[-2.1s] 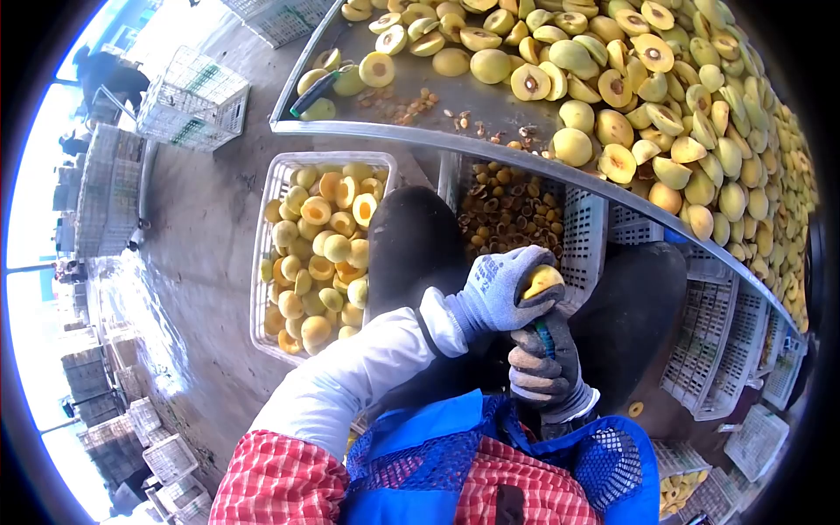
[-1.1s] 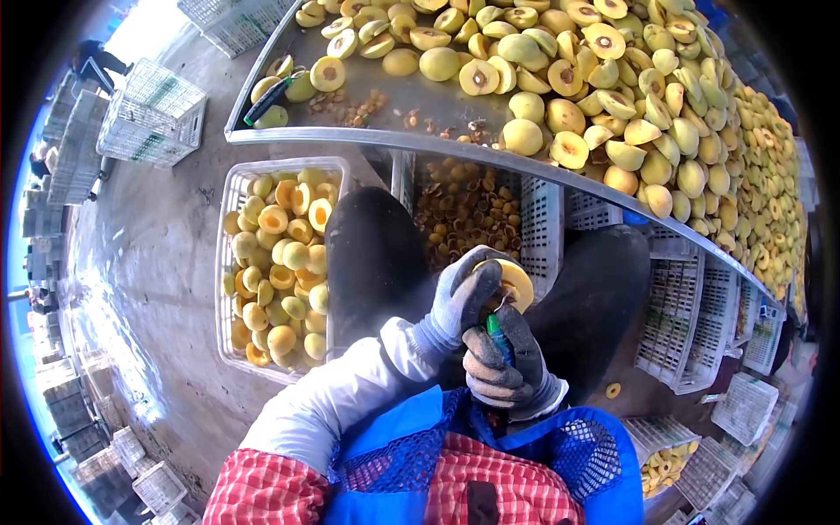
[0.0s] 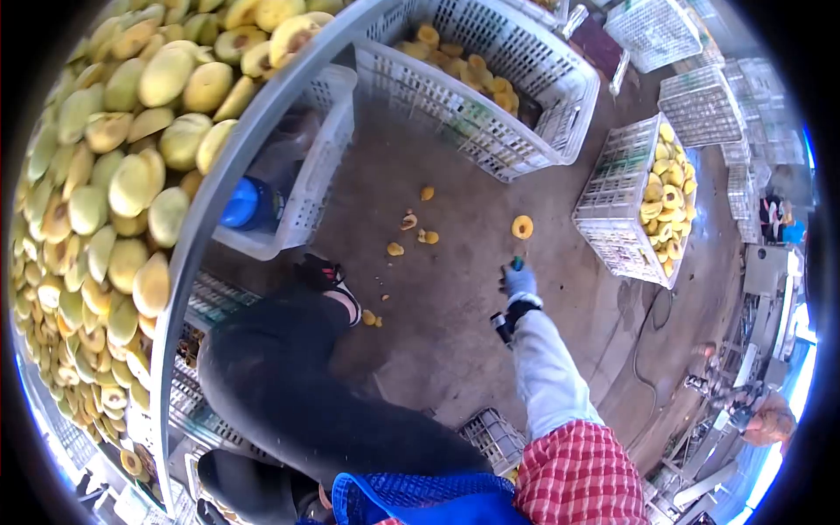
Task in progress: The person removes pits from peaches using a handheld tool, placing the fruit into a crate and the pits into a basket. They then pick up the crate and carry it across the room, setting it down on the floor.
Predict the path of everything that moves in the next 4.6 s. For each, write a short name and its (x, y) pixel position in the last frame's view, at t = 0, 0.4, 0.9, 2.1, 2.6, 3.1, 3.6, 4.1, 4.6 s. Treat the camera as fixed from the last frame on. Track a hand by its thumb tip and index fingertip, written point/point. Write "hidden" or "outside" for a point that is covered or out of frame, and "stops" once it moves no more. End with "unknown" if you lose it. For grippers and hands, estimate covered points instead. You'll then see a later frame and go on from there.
pitting tool with green and blue handle: (518, 262) (526, 219) (357, 277) outside (250, 524) (224, 442) (201, 488) (212, 502) (213, 501)
orange-yellow peach half: (522, 227) (518, 223) (326, 311) outside hidden hidden hidden hidden hidden
yellow-green peach half: (142, 400) (142, 400) (142, 400) (142, 400) (142, 400) (137, 397) (182, 486) (196, 498) (206, 514)
left hand: (207, 504)/(203, 502) (202, 496)/(199, 492) (187, 461)/(180, 442) outside/(188, 515) (217, 520)/outside (144, 406)/(120, 397) (160, 495)/(166, 468) (192, 515)/(178, 490) (186, 519)/(185, 500)
right hand: (502, 264)/(507, 267) (512, 218)/(522, 219) (350, 314)/(327, 269) outside outside/(253, 523) (228, 457)/(222, 444) (206, 495)/(199, 487) (218, 514)/(215, 503) (221, 514)/(221, 506)

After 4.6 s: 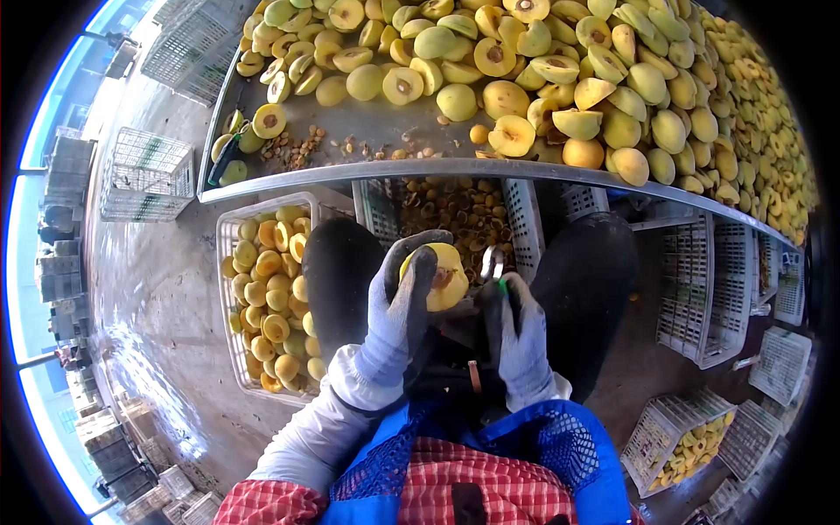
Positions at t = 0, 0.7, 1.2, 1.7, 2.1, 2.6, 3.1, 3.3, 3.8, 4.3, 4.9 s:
pitting tool with green and blue handle: (500, 285) (463, 308) (463, 319) (448, 317) (450, 279) (483, 217) (464, 261) (465, 269) (452, 309) (433, 319) (433, 326)
yellow-green peach half: (436, 276) (437, 278) (435, 290) (293, 283) hidden hidden hidden hidden hidden hidden hidden
yellow peach half: (403, 85) (403, 85) (403, 85) (403, 85) (403, 85) (450, 180) (439, 224) (439, 233) (438, 256) (418, 271) (422, 275)
left hand: (428, 250)/(444, 238) (431, 264)/(439, 243) (431, 277)/(441, 249) (302, 283)/(284, 265) (398, 102)/(378, 73) (449, 171)/(435, 140) (436, 203)/(437, 188) (432, 217)/(432, 197) (435, 249)/(431, 218) (423, 265)/(415, 238) (429, 284)/(419, 241)
right hand: (481, 301)/(481, 295) (451, 318)/(450, 296) (440, 341)/(440, 319) (463, 300)/(439, 333) (462, 268)/(435, 302) (474, 226)/(479, 220) (454, 271)/(455, 252) (456, 278)/(455, 255) (429, 340)/(431, 316) (443, 293)/(419, 332) (438, 307)/(417, 344)

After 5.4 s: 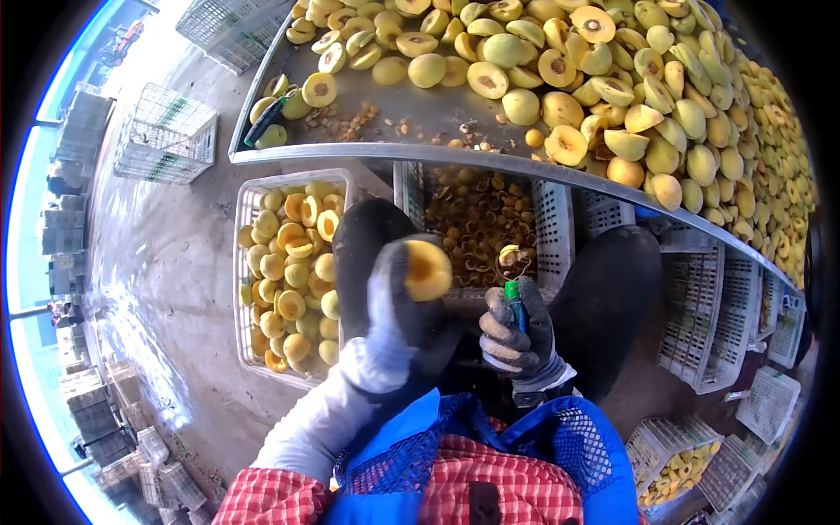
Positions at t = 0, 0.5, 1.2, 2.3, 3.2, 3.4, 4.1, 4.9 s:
pitting tool with green and blue handle: (512, 291) (503, 265) (515, 254) (570, 228) (531, 286) (530, 291) (523, 317) (506, 267)
large orange peach half: hidden hidden hidden (553, 109) (505, 253) (505, 256) (523, 272) (296, 189)
left hand: (404, 254)/(414, 247) (450, 49)/(429, 14) (521, 57)/(522, 29) (551, 136)/(558, 79) (492, 240)/(493, 229) (496, 252)/(490, 230) (521, 252)/(531, 242) (312, 189)/(304, 179)
right hand: (522, 279)/(506, 315) (515, 258)/(491, 285) (518, 244)/(497, 266) (571, 227)/(545, 226) (517, 291)/(522, 287) (517, 298)/(518, 284) (548, 310)/(523, 340) (517, 259)/(489, 282)

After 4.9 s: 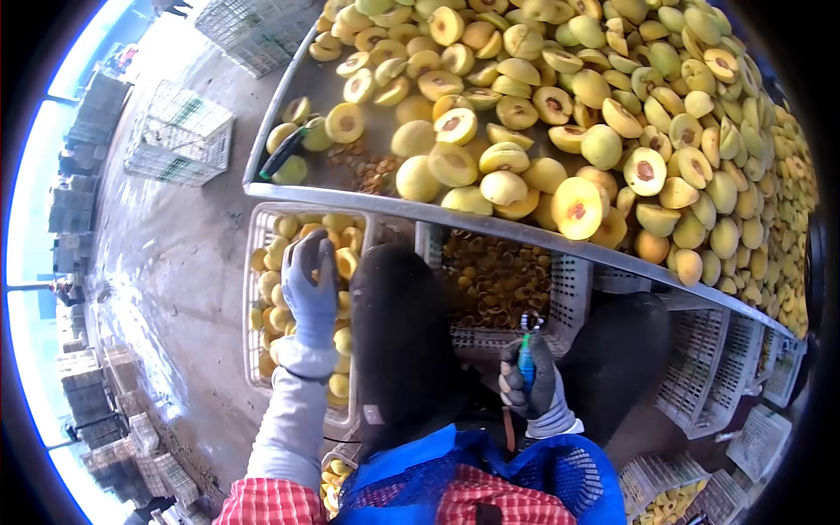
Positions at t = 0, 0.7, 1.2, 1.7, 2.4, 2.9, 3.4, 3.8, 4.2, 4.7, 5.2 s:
pitting tool with green and blue handle: (526, 344) (530, 320) (569, 317) (533, 359) (547, 376) (528, 402) (523, 380) (524, 354) (566, 324) (526, 345) (538, 374)
pale yellow peach half: (467, 202) (471, 160) (532, 322) (524, 326) (541, 351) (524, 360) (447, 336) hidden hidden hidden hidden
yellow peach half: (453, 164) (453, 164) (453, 164) (453, 164) (453, 164) (453, 164) (453, 164) (453, 164) (482, 194) (517, 307) (531, 343)
left hand: (336, 247)/(327, 233) (483, 176)/(478, 138) (546, 292)/(545, 271) (514, 315)/(521, 299) (551, 338)/(559, 327) (536, 346)/(548, 340) (419, 319)/(442, 308) (407, 242)/(388, 209) (483, 208)/(470, 184) (516, 306)/(509, 273) (513, 334)/(521, 303)
right hand: (539, 337)/(509, 356) (541, 322)/(517, 326) (551, 330)/(552, 305) (523, 369)/(530, 356) (527, 389)/(534, 365) (540, 388)/(526, 430) (539, 376)/(507, 398) (535, 355)/(509, 371) (559, 331)/(551, 328) (512, 355)/(524, 339) (527, 381)/(529, 360)

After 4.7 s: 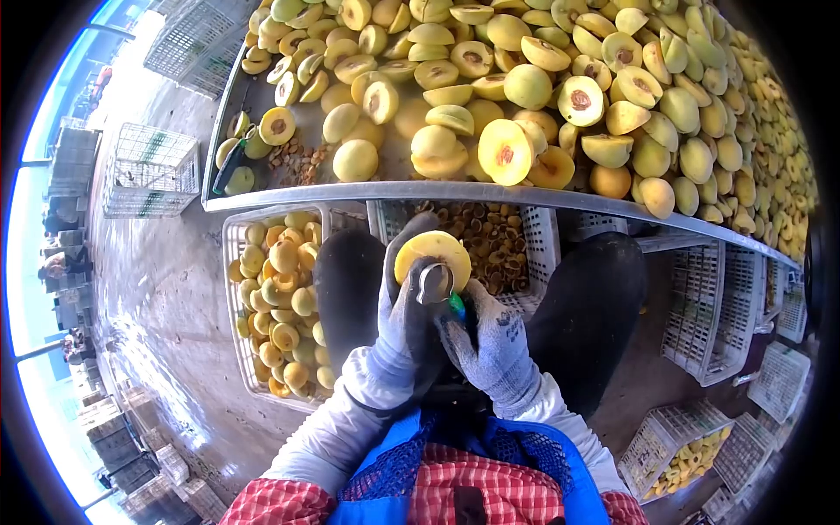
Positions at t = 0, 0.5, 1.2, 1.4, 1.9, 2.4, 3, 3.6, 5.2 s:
pitting tool with green and blue handle: (455, 303) (471, 333) (473, 351) (470, 356) (473, 337) (478, 286) (472, 309) (488, 332) (482, 333)
yellow peach half: (432, 264) (448, 293) (456, 322) (464, 326) (283, 277) hidden hidden hidden hidden
yellow-green peach half: (356, 160) (356, 160) (356, 160) (356, 160) (356, 160) (354, 151) (454, 273) (472, 297) (359, 303)
left hand: (429, 262)/(427, 232) (422, 291)/(438, 259) (446, 317)/(452, 290) (458, 319)/(466, 297) (286, 280)/(270, 268) (380, 163)/(348, 130) (447, 264)/(439, 233) (465, 297)/(463, 263) (355, 302)/(339, 283)
right hand: (440, 316)/(454, 298) (456, 342)/(461, 319) (456, 365)/(458, 338) (459, 379)/(446, 375) (490, 321)/(467, 364) (489, 282)/(460, 312) (459, 321)/(466, 300) (471, 346)/(472, 320) (496, 320)/(477, 359)

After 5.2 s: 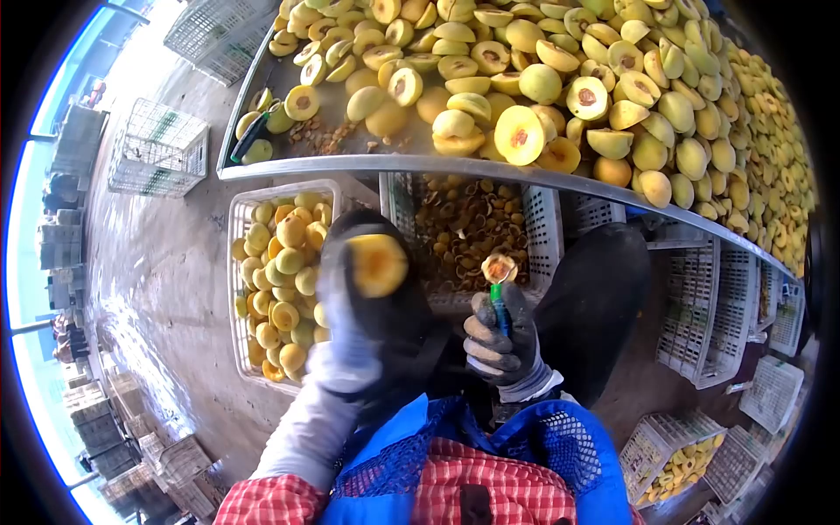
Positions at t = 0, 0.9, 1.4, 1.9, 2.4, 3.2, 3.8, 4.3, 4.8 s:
pitting tool with green and blue handle: (497, 294) (507, 261) (515, 249) (480, 261) (484, 284) (484, 282) (500, 235) (474, 271) (471, 304)
orange-yellow peach half: (386, 118) (386, 118) (426, 117) (465, 228) (467, 249) (297, 214) hidden hidden hidden
pale yellow peach half: (453, 125) (453, 125) (453, 125) (453, 125) (453, 125) (453, 125) (466, 194) (463, 241) (475, 260)
peach pit with yellow flesh: (499, 268) (511, 232) (520, 222) hidden hidden hidden hidden hidden hidden
left hand: (374, 260)/(360, 240) (388, 130)/(370, 115) (437, 137)/(426, 100) (439, 218)/(461, 196) (471, 229)/(473, 213) (320, 226)/(296, 208) (470, 174)/(471, 174) (451, 224)/(458, 218) (458, 247)/(470, 242)
right hand: (510, 284)/(493, 317) (514, 250)/(490, 272) (520, 241)/(488, 263) (484, 261)/(467, 282) (476, 297)/(471, 280) (498, 268)/(474, 305) (484, 243)/(489, 230) (460, 291)/(464, 270) (478, 303)/(461, 320)

